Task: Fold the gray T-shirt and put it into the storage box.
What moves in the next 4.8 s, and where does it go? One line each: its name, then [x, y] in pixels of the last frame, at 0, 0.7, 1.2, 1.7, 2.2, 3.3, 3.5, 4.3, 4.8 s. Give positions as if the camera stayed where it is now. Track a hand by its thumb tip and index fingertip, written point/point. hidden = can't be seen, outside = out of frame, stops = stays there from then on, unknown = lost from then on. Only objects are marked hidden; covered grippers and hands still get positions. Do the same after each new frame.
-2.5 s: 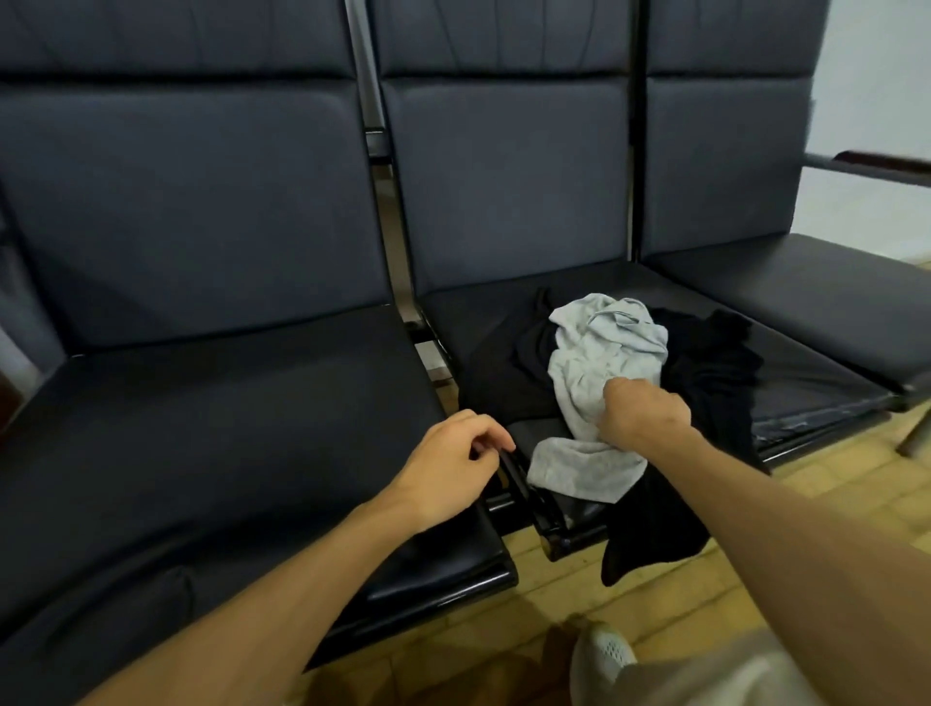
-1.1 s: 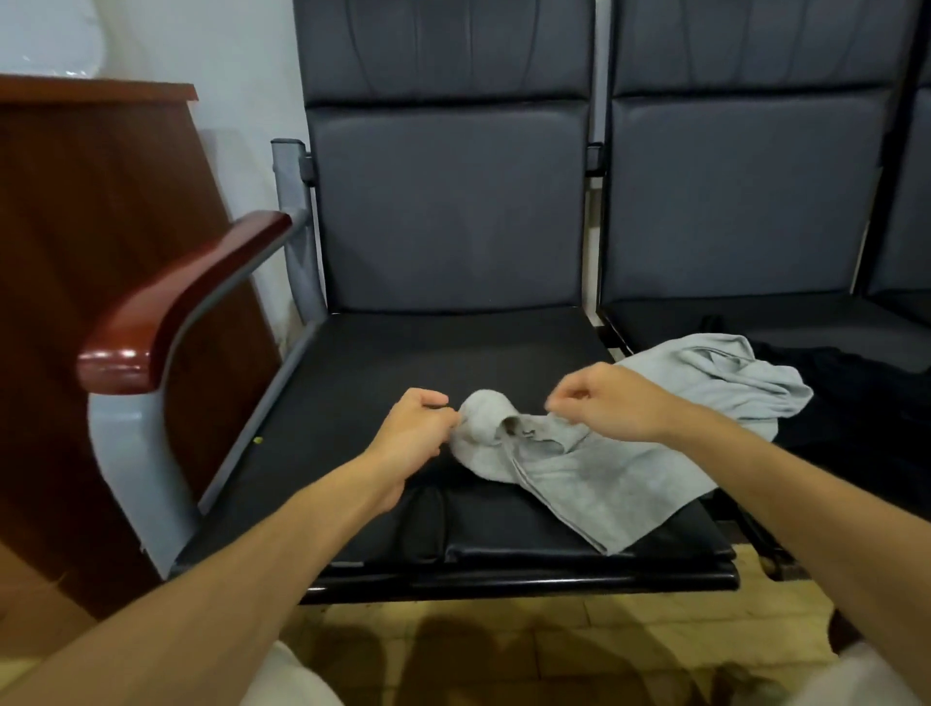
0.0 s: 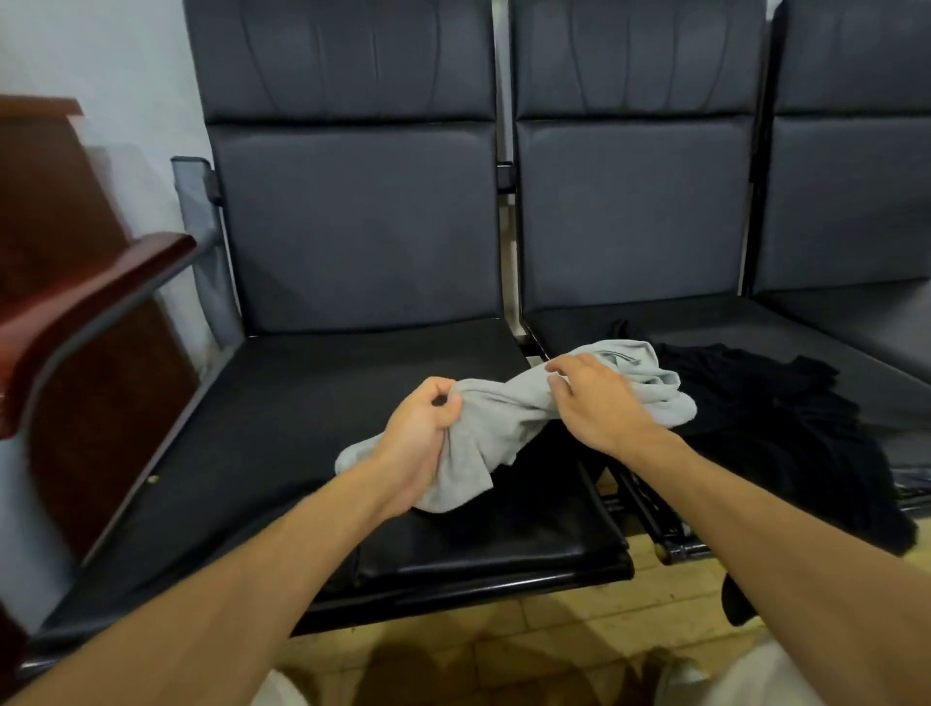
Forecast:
gray sleeveless T-shirt: [509, 412] [431, 475] [431, 455] [405, 429] [405, 438] [374, 440] [427, 467] [440, 513] [434, 496]
left hand: [459, 396]/[472, 403] [350, 460]/[366, 434] [412, 495]/[452, 493] [472, 469]/[447, 469] [390, 464]/[405, 461] [443, 448]/[455, 456] [388, 451]/[416, 441] [410, 489]/[439, 499] [351, 499]/[352, 482]
right hand: [553, 373]/[548, 364] [504, 453]/[499, 444] [539, 458]/[532, 458] [501, 473]/[513, 455] [512, 460]/[499, 442] [452, 495]/[439, 440] [473, 499]/[492, 497] [451, 467]/[434, 463] [484, 502]/[493, 490]

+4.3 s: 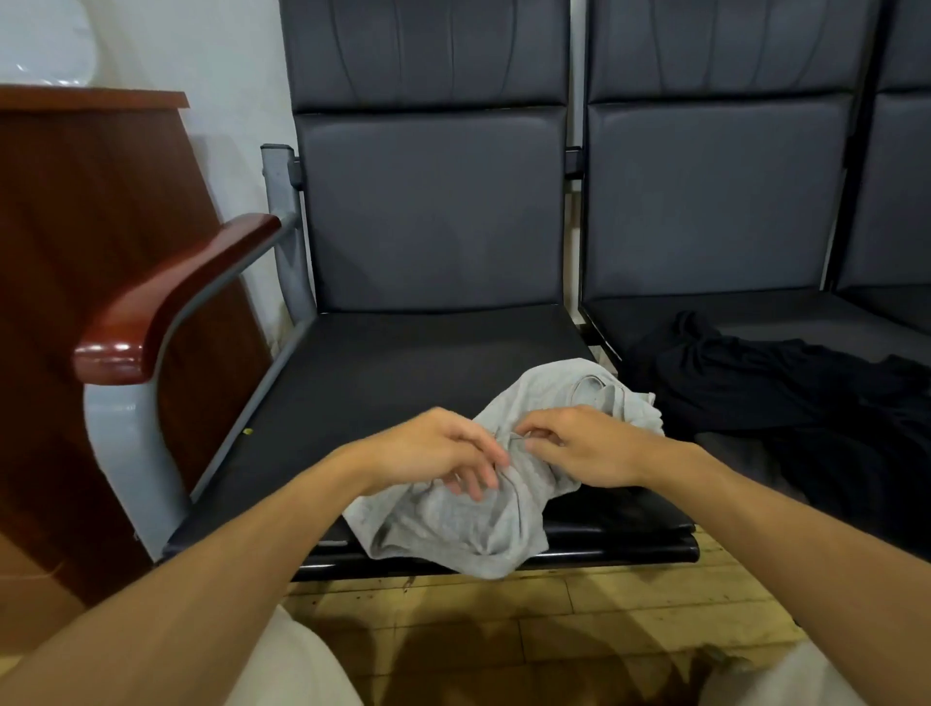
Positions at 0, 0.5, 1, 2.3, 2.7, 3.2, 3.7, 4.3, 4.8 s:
gray sleeveless T-shirt: [509, 480] [501, 466] [520, 456] [535, 441] [534, 450] [557, 467] [509, 449] [508, 492] [569, 505]
left hand: [483, 455]/[510, 467] [422, 464]/[422, 449] [456, 472]/[466, 472] [478, 502]/[489, 507] [439, 423]/[443, 459] [498, 463]/[472, 469] [411, 367]/[421, 375] [404, 484]/[403, 499] [480, 459]/[455, 469]
right hand: [520, 438]/[502, 434] [550, 475]/[560, 464] [531, 453]/[521, 443] [536, 456]/[560, 470] [543, 558]/[556, 534] [629, 506]/[619, 502] [587, 519]/[568, 476] [565, 488]/[569, 485] [625, 508]/[624, 513]

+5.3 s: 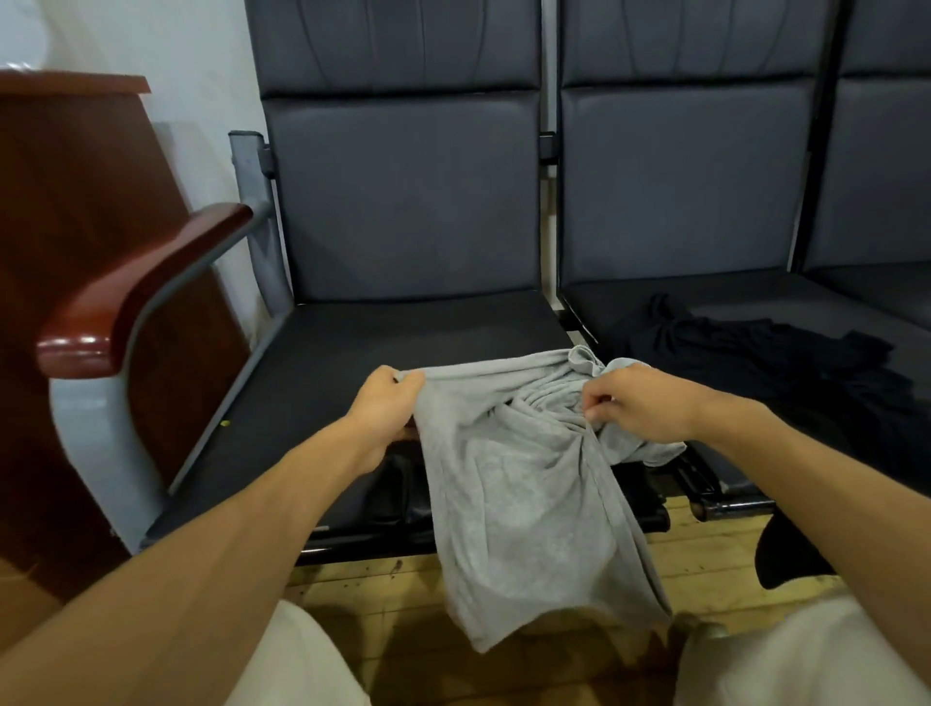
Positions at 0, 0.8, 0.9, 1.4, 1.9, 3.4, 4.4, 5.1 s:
gray sleeveless T-shirt: [531, 473] [462, 469] [462, 471] [469, 466] [467, 428] [495, 317] [434, 465] [441, 454]
left hand: [418, 381]/[419, 394] [336, 442]/[354, 433] [340, 486]/[359, 477] [361, 464]/[368, 461] [332, 365]/[344, 378] outside [275, 271]/[267, 277] [341, 323]/[331, 329]
right hand: [589, 413]/[590, 428] [541, 416]/[537, 419] [543, 417]/[540, 419] [542, 408]/[541, 412] [585, 336]/[585, 345] outside [548, 263]/[586, 293] [507, 314]/[508, 312]

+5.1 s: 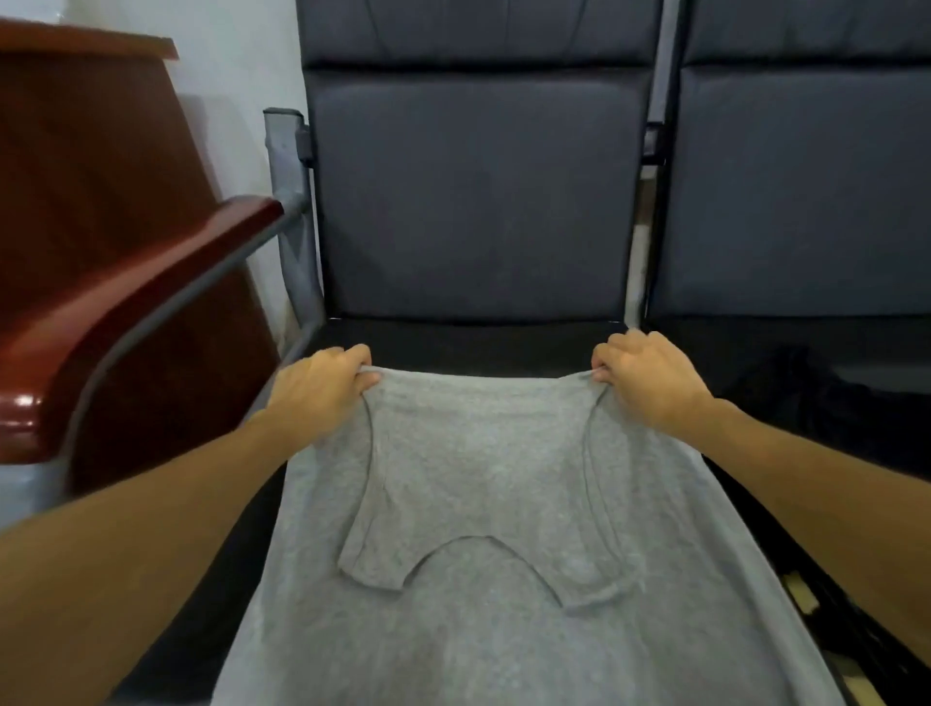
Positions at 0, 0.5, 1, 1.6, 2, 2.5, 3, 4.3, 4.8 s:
gray sleeveless T-shirt: [495, 553] [487, 524] [500, 582] [512, 568] [512, 577] [510, 583] [477, 553] [487, 486] [488, 488]
left hand: [379, 364]/[366, 370] [395, 395]/[390, 361] [456, 688]/[483, 617] [448, 628]/[478, 545] outside outside [599, 640]/[592, 602] [365, 536]/[336, 520] [266, 513]/[269, 526]
right hand: [593, 366]/[593, 362] [592, 387]/[570, 364] [604, 621]/[589, 621] [791, 686]/[793, 697] outside/[634, 684] [680, 685]/[672, 688] [595, 534]/[642, 577] [710, 434]/[690, 423] [727, 425]/[692, 412]

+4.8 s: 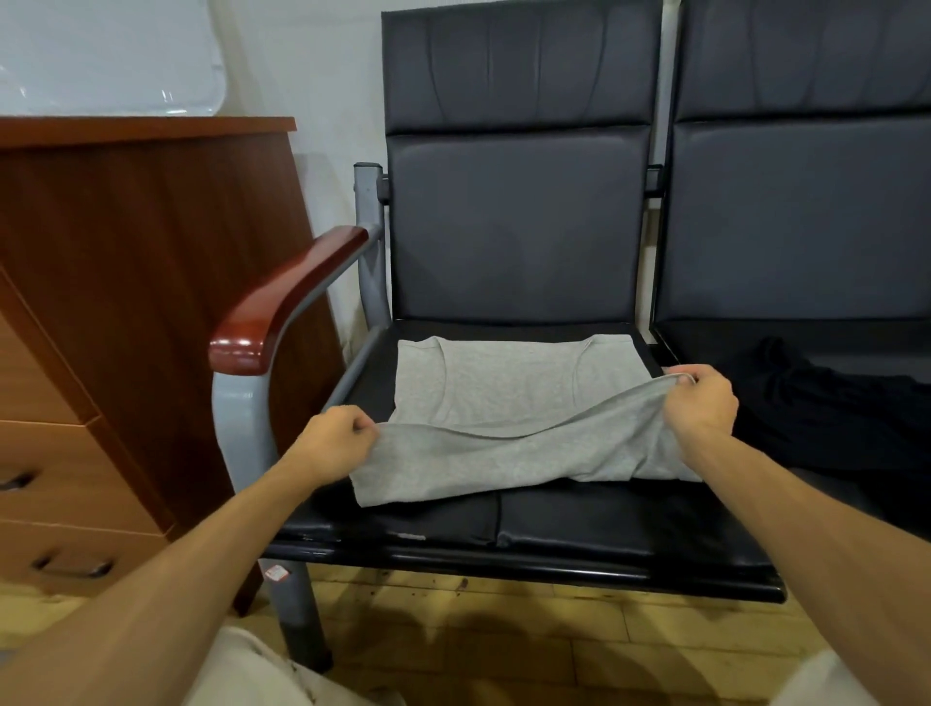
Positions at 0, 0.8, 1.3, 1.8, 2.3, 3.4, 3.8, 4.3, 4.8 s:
gray sleeveless T-shirt: [521, 416] [535, 462] [546, 436] [539, 419] [522, 426] [519, 484] [502, 486] [528, 484] [601, 479]
left hand: [374, 424]/[374, 436] [388, 495]/[413, 498] [392, 363]/[405, 361] [414, 334]/[425, 339] [464, 396]/[469, 386] [434, 467]/[446, 470] [391, 448]/[346, 428] [424, 409]/[424, 418] [580, 376]/[578, 379]
right hand: [694, 376]/[671, 371] [689, 511]/[701, 538] [692, 366]/[677, 379] [653, 330]/[645, 337] [539, 388]/[524, 388] [591, 491]/[591, 472] [550, 462]/[548, 457] [555, 426]/[548, 431] [721, 425]/[703, 425]

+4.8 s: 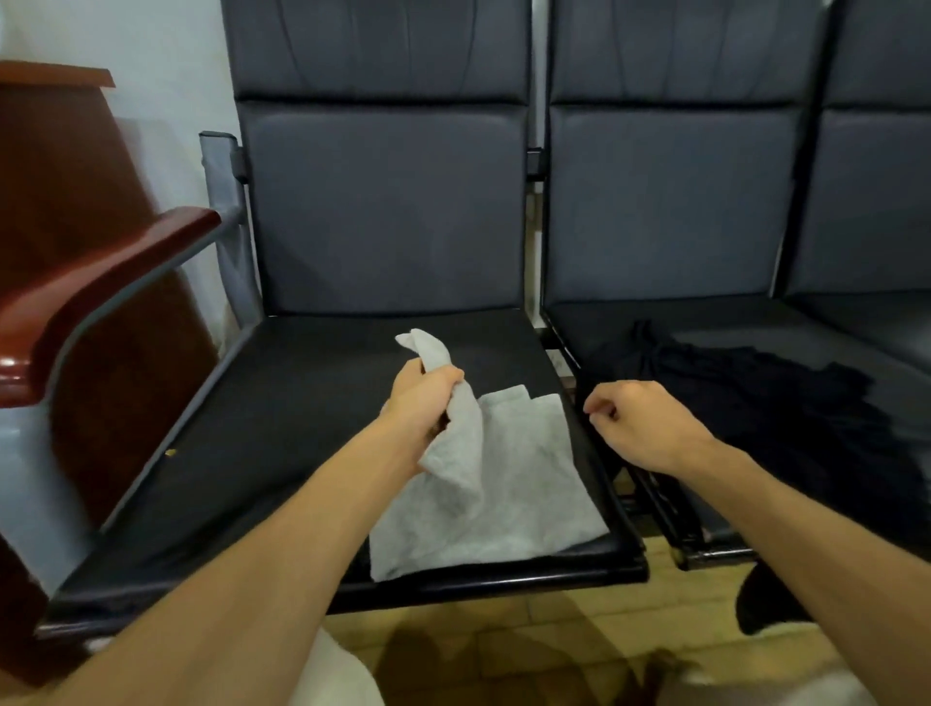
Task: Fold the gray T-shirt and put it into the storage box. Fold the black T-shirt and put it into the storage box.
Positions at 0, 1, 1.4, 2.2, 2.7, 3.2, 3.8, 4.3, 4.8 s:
gray sleeveless T-shirt: [483, 480] [429, 514] [377, 512] [395, 491] outside hidden hidden hidden hidden
left hand: [457, 372]/[457, 375] [430, 486]/[433, 466] [313, 476]/[269, 470] [340, 427]/[344, 435] outside unknown
right hand: [597, 411]/[582, 411] [522, 430]/[522, 435] [442, 465]/[479, 465] [453, 407]/[459, 365] outside outside outside outside [446, 438]/[443, 427]

